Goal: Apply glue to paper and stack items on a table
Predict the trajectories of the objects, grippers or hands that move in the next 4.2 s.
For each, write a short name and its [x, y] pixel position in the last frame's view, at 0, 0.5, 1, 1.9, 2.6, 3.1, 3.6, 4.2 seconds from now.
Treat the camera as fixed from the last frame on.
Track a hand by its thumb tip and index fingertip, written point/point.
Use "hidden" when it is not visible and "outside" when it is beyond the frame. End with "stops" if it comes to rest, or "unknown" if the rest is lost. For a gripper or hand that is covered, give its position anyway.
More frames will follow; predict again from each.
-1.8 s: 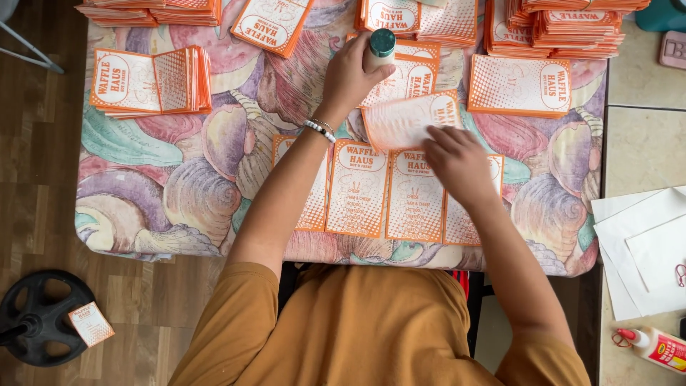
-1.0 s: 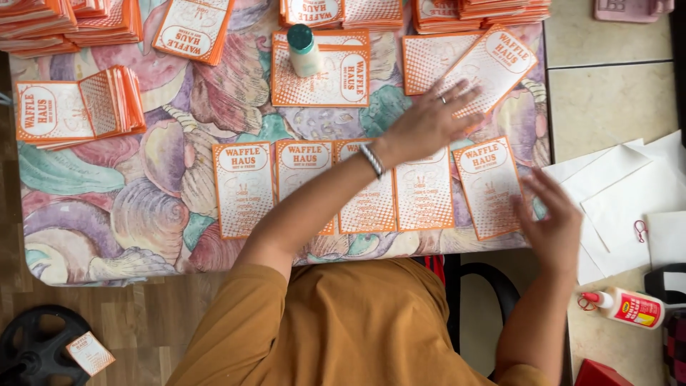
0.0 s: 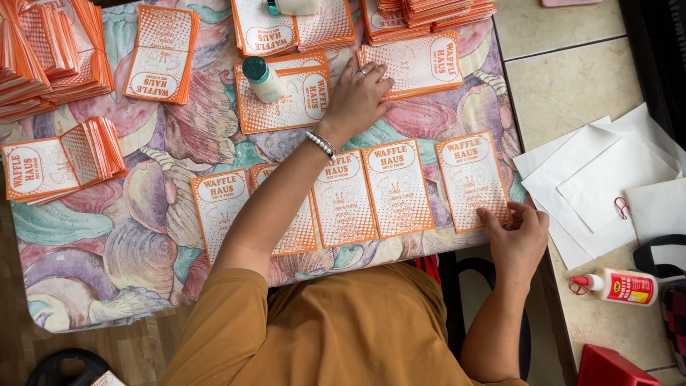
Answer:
white glue bottle with red label: [621, 286] [621, 286] [621, 286] [610, 278] [633, 280] [652, 272] [458, 221] [478, 217]
orange and white Waffle Haus paper wrapper: [474, 181] [459, 170] [424, 171] [445, 159] [460, 162] [465, 156] stops
orange and white Waffle Haus paper wrapper: [413, 66] [397, 66] stops
left hand: [394, 104]/[391, 85] [436, 165]/[423, 130] [426, 173]/[404, 136] [425, 192]/[439, 190] [445, 194]/[471, 190] [425, 208]/[434, 193] [426, 207]/[437, 191] [428, 205]/[439, 191]
right hand: [483, 211]/[508, 207] [482, 203]/[483, 203] [453, 214]/[452, 215] [603, 257]/[624, 270] [617, 278]/[633, 287] [659, 287]/[659, 270] [447, 213]/[464, 210] [471, 208]/[487, 208]

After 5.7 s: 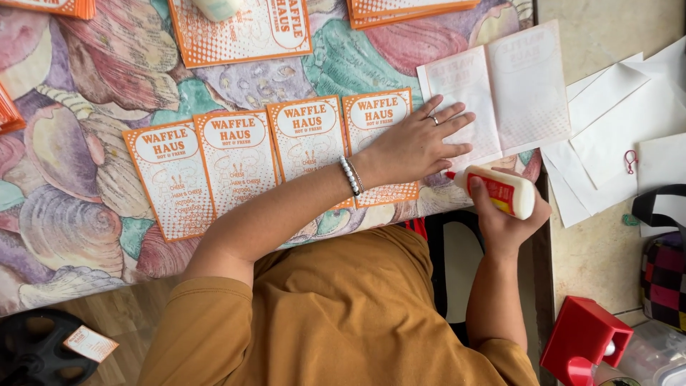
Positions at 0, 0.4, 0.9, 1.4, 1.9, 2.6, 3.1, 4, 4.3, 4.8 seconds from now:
white glue bottle with red label: [495, 191] [540, 178] [552, 176] [520, 183] [538, 176] [502, 189] [561, 180] [580, 166] [568, 145] [589, 158]
orange and white Waffle Haus paper wrapper: [494, 98] [496, 97] [496, 103] [498, 95] [495, 96] [493, 96] [491, 95] [470, 109] [484, 87] [477, 87]
left hand: [450, 164]/[468, 150] [451, 162]/[469, 147] [449, 164]/[475, 143] [463, 140]/[502, 142] [458, 144]/[501, 144] [454, 143]/[500, 144] [450, 139]/[498, 140] [442, 137]/[467, 122] [443, 131]/[469, 122] [462, 150]/[479, 109]
right hand: [470, 175]/[494, 171] [525, 157]/[539, 162] [539, 157]/[557, 169] [506, 161]/[522, 164] [527, 154]/[533, 161] [486, 172]/[501, 174] [551, 161]/[598, 183] [568, 143]/[587, 157] [553, 125]/[563, 134] [579, 135]/[606, 143]

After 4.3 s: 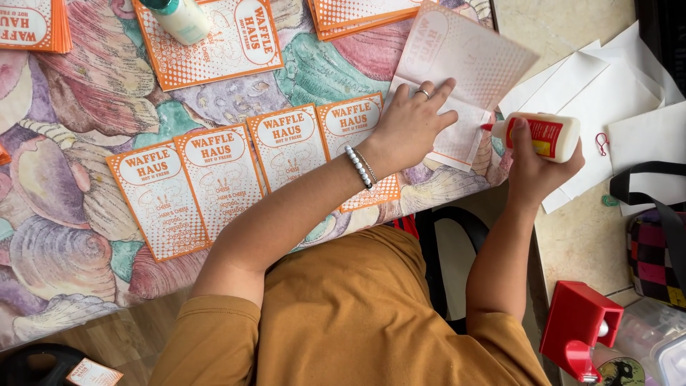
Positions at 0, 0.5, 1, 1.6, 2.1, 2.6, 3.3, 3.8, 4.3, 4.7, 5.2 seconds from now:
white glue bottle with red label: [538, 135] [559, 146] [498, 178] [466, 153] [463, 149] [460, 148] [464, 148] [512, 155] [472, 148] [530, 156] [498, 151]
orange and white Waffle Haus paper wrapper: [454, 86] [449, 86] [452, 84] [472, 96] [474, 103] [477, 94] [472, 78] [472, 79] [471, 79] [471, 79] [471, 105]
left hand: [421, 131]/[445, 121] [441, 148]/[453, 108] [410, 133]/[429, 124] [411, 140]/[441, 120] [420, 135]/[449, 115] [417, 133]/[449, 115] [417, 133]/[449, 114] [419, 135]/[447, 115] [418, 133]/[449, 114] [418, 135]/[447, 115] [415, 131]/[443, 116]
right hand: [522, 116]/[533, 125] [547, 124]/[573, 130] [486, 162]/[503, 168] [451, 135]/[461, 140] [448, 130]/[463, 139] [442, 132]/[481, 124] [450, 129]/[464, 141] [501, 134]/[512, 147] [457, 129]/[467, 141] [519, 135]/[529, 147] [488, 134]/[500, 148]

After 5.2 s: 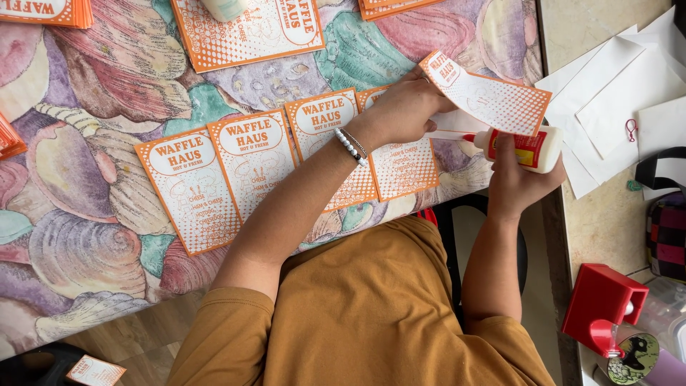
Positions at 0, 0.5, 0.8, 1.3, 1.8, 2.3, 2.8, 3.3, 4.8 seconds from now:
white glue bottle with red label: [519, 147] [567, 155] [526, 148] [573, 154] [542, 153] [481, 145] [535, 155] [574, 169] [611, 240]
orange and white Waffle Haus paper wrapper: [488, 99] [489, 92] [490, 83] [496, 74] [489, 74] [489, 72] [485, 77] [480, 80] [515, 184]
left hand: [428, 125]/[458, 109] [429, 132]/[482, 70] [428, 132]/[482, 70] [429, 132]/[482, 68] [430, 134]/[481, 68] [425, 128]/[481, 68] [429, 134]/[481, 69] [419, 133]/[469, 77] [437, 158]/[414, 181]
right hand: [508, 130]/[520, 144] [560, 132]/[566, 145] [516, 128]/[524, 140] [566, 131]/[570, 147] [532, 132]/[538, 143] [463, 127]/[506, 116] [528, 135]/[534, 146] [573, 146]/[571, 163] [381, 240]/[379, 222]

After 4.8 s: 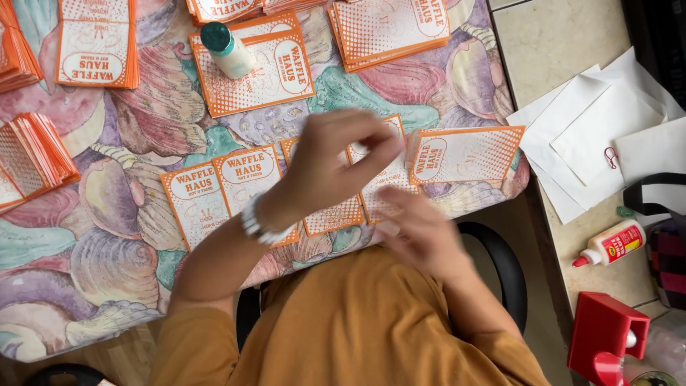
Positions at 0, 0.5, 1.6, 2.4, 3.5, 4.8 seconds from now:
orange and white Waffle Haus paper wrapper: [464, 155] [488, 145] [402, 190] [389, 205] [369, 197] [378, 167]
left hand: [401, 137]/[387, 159] [493, 163]/[475, 128] [384, 166]/[382, 150] [364, 171]/[370, 170] [332, 159]/[339, 153] [304, 156]/[308, 153]
right hand: [378, 233]/[376, 216] [484, 157]/[504, 141] [419, 182]/[489, 127] [438, 174]/[472, 141] [422, 179]/[439, 124] [433, 139]/[469, 102]

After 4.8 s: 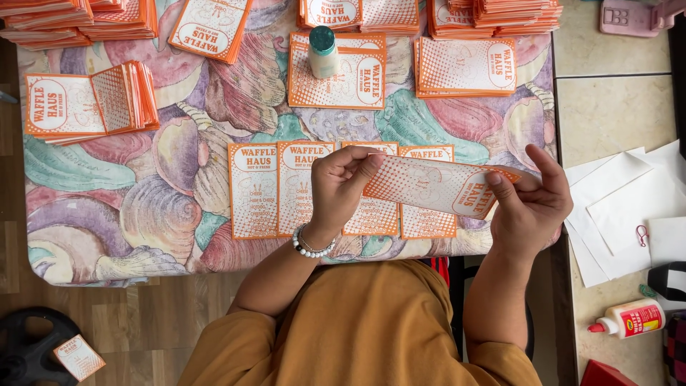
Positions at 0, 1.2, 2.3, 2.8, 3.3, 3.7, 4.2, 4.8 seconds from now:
orange and white Waffle Haus paper wrapper: [442, 186] [440, 190] [446, 169] [509, 151] [516, 146] stops
orange and white Waffle Haus paper wrapper: [428, 193] [428, 193] [428, 193] [428, 190] [430, 183] [458, 189] [473, 175] [466, 153]
left hand: [379, 159]/[381, 157] [394, 165]/[392, 163] [386, 164]/[391, 165] [439, 245]/[433, 219] [431, 225]/[432, 224] [430, 209]/[422, 211] [456, 200]/[475, 199] [441, 192]/[460, 168]
right hand: [491, 175]/[534, 150] [487, 180]/[526, 153] [464, 169]/[465, 166] [519, 126]/[539, 136] [491, 191]/[499, 182] [458, 214]/[470, 194] [496, 191]/[506, 162] [569, 245]/[587, 242]

